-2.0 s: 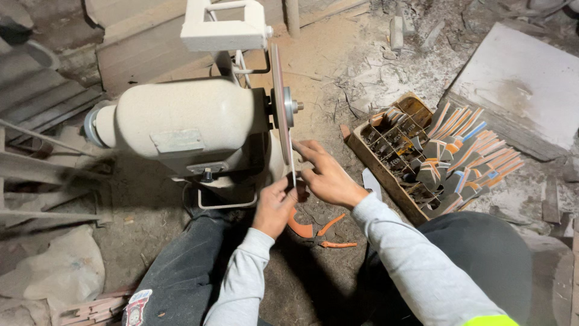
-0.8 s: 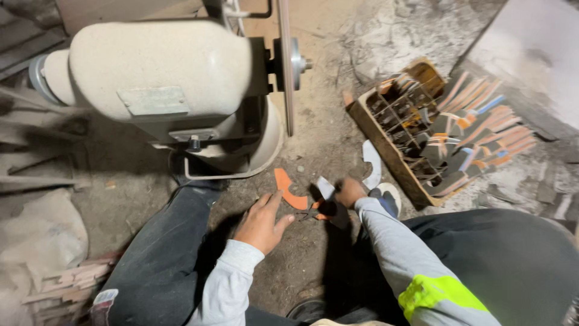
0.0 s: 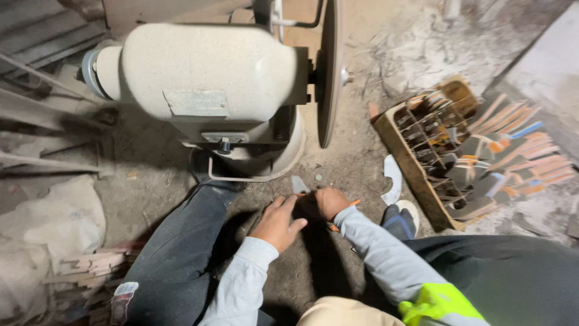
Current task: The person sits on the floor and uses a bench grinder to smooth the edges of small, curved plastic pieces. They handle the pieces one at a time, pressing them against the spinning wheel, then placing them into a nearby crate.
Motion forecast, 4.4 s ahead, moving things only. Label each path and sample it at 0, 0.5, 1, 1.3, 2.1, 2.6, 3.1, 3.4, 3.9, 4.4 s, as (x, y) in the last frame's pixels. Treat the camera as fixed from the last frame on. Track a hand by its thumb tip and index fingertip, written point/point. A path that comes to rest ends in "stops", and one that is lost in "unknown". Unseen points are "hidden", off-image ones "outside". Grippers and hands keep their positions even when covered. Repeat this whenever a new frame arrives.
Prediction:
curved pale gray-white plastic piece: (359, 222) (377, 242) stops
curved orange plastic piece: (327, 203) (342, 200) (324, 142) (321, 158) (321, 143) (331, 191) (325, 173) (327, 155) (320, 155) (331, 167)
left hand: (303, 223)/(292, 196) (339, 243)/(342, 233) (331, 175)/(334, 170) (331, 206)/(330, 200) (327, 174)/(332, 167) (323, 227)/(310, 198) (327, 217)/(330, 199) (330, 194)/(335, 180) (324, 192)/(330, 193) (327, 213)/(321, 185)
right hand: (317, 204)/(315, 200) (361, 192)/(363, 166) (342, 148)/(332, 114) (344, 178)/(329, 147) (337, 157)/(330, 116) (359, 210)/(337, 177) (352, 193)/(336, 150) (351, 175)/(339, 130) (336, 174)/(326, 134) (358, 192)/(344, 149)

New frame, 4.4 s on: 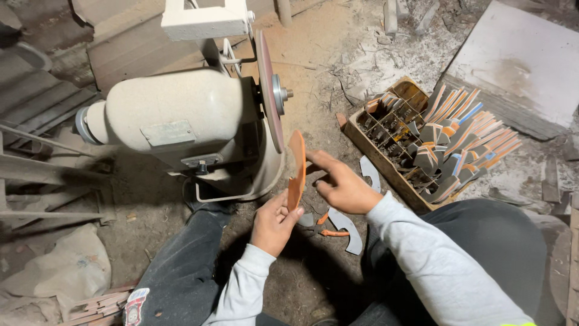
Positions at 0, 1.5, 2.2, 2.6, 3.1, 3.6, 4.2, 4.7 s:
curved orange plastic piece: (299, 170) (309, 192) (289, 166) (292, 186) (285, 169) (284, 187) (290, 189) (308, 194)
left hand: (301, 210)/(294, 188) (313, 224)/(296, 185) (284, 177)/(294, 174) (294, 219)/(280, 197) (284, 183)/(293, 177) (283, 214)/(272, 189) (292, 207)/(288, 192) (291, 225)/(297, 199)
right hand: (322, 186)/(304, 152) (330, 181)/(318, 167) (303, 168)/(287, 140) (322, 201)/(303, 183) (296, 169)/(281, 144) (322, 200)/(299, 180) (312, 192)/(291, 166) (316, 199)/(299, 181)

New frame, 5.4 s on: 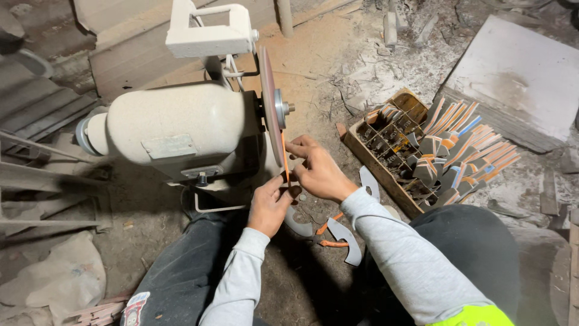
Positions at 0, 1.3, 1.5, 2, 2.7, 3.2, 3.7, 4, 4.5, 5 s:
curved orange plastic piece: (286, 166) (302, 204) (298, 184) (285, 165) (290, 164) (301, 199) (287, 162) (288, 166) (311, 176) (290, 156)
left hand: (297, 191)/(296, 178) (304, 241)/(296, 214) (301, 226)/(294, 200) (294, 199)/(295, 181) (300, 200)/(299, 184) (305, 240)/(295, 216) (297, 191)/(294, 174) (298, 196)/(296, 179) (306, 220)/(294, 194) (296, 174)/(297, 167)
right hand: (302, 167)/(286, 145) (327, 217)/(302, 190) (315, 202)/(301, 178) (298, 171)/(284, 149) (305, 176)/(291, 150) (326, 210)/(302, 190) (301, 168)/(287, 141) (300, 174)/(288, 146) (316, 183)/(309, 182) (303, 161)/(289, 135)

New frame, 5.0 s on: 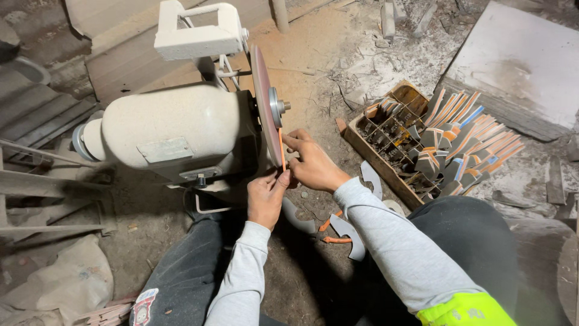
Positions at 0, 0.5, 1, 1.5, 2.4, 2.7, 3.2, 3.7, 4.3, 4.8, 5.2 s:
curved orange plastic piece: (282, 154) (300, 202) (294, 176) (284, 172) (289, 191) (293, 193) (310, 163) (281, 157) (295, 184) (286, 170) (281, 173)
left hand: (288, 173)/(290, 165) (333, 240)/(315, 226) (304, 205)/(294, 183) (296, 194)/(300, 183) (294, 216)/(281, 192) (273, 214)/(266, 187) (319, 217)/(286, 187) (287, 181)/(290, 170) (283, 223)/(275, 199) (296, 214)/(291, 190) (297, 219)/(295, 197)
right hand: (295, 159)/(280, 133) (319, 225)/(305, 200) (299, 175)/(292, 161) (299, 171)/(284, 149) (319, 192)/(301, 180) (324, 194)/(308, 186) (314, 174)/(325, 161) (297, 167)/(280, 137) (317, 193)/(304, 184) (302, 182)/(289, 155) (299, 185)/(281, 159)

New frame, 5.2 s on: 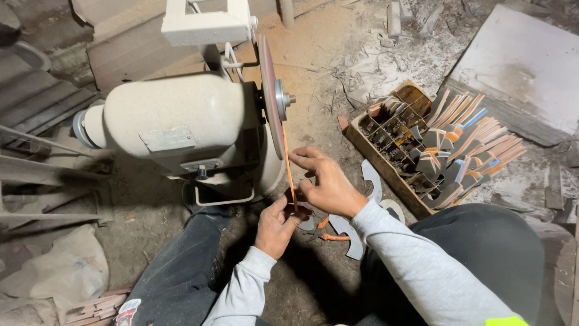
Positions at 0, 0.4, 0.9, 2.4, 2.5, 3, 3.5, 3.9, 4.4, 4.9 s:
curved orange plastic piece: (289, 170) (308, 195) (325, 200) (293, 195) (294, 188) (286, 154) (307, 207) (335, 213) (350, 229) (350, 229)
curved gray and white plastic piece: (306, 224) (306, 224) (306, 224) (306, 224) (306, 224) (306, 224) (306, 224) (306, 224) (306, 224) (309, 212)
left hand: (303, 217)/(302, 195) (302, 234)/(296, 209) (313, 237)/(294, 209) (278, 228)/(277, 205) (290, 222)/(286, 200) (294, 174)/(297, 162) (302, 242)/(296, 221) (293, 237)/(280, 211) (292, 235)/(280, 213) (292, 231)/(282, 210)
right hand: (308, 182)/(290, 156) (318, 204)/(310, 185) (326, 200)/(330, 193) (315, 204)/(300, 190) (307, 197)/(296, 181) (300, 154)/(287, 130) (330, 230)/(314, 206) (338, 212)/(334, 202) (310, 225)/(308, 209) (301, 224)/(297, 214)

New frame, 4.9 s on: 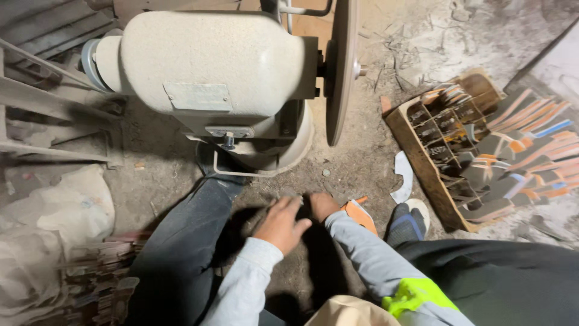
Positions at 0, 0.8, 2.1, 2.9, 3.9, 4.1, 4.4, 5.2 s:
curved gray and white plastic piece: (314, 193) (338, 183) (320, 145) (326, 156) (326, 157) (319, 142) (316, 134) (330, 200)
left hand: (307, 224)/(298, 198) (335, 227)/(336, 206) (331, 192)/(336, 176) (328, 207)/(324, 178) (331, 208)/(329, 184) (333, 179)/(337, 177) (331, 161)/(333, 166) (341, 243)/(325, 188)
right hand: (310, 209)/(307, 197) (352, 176)/(358, 150) (349, 166)/(334, 129) (355, 184)/(342, 150) (360, 194)/(346, 151) (344, 163)/(335, 117) (341, 149)/(333, 106) (371, 206)/(360, 176)

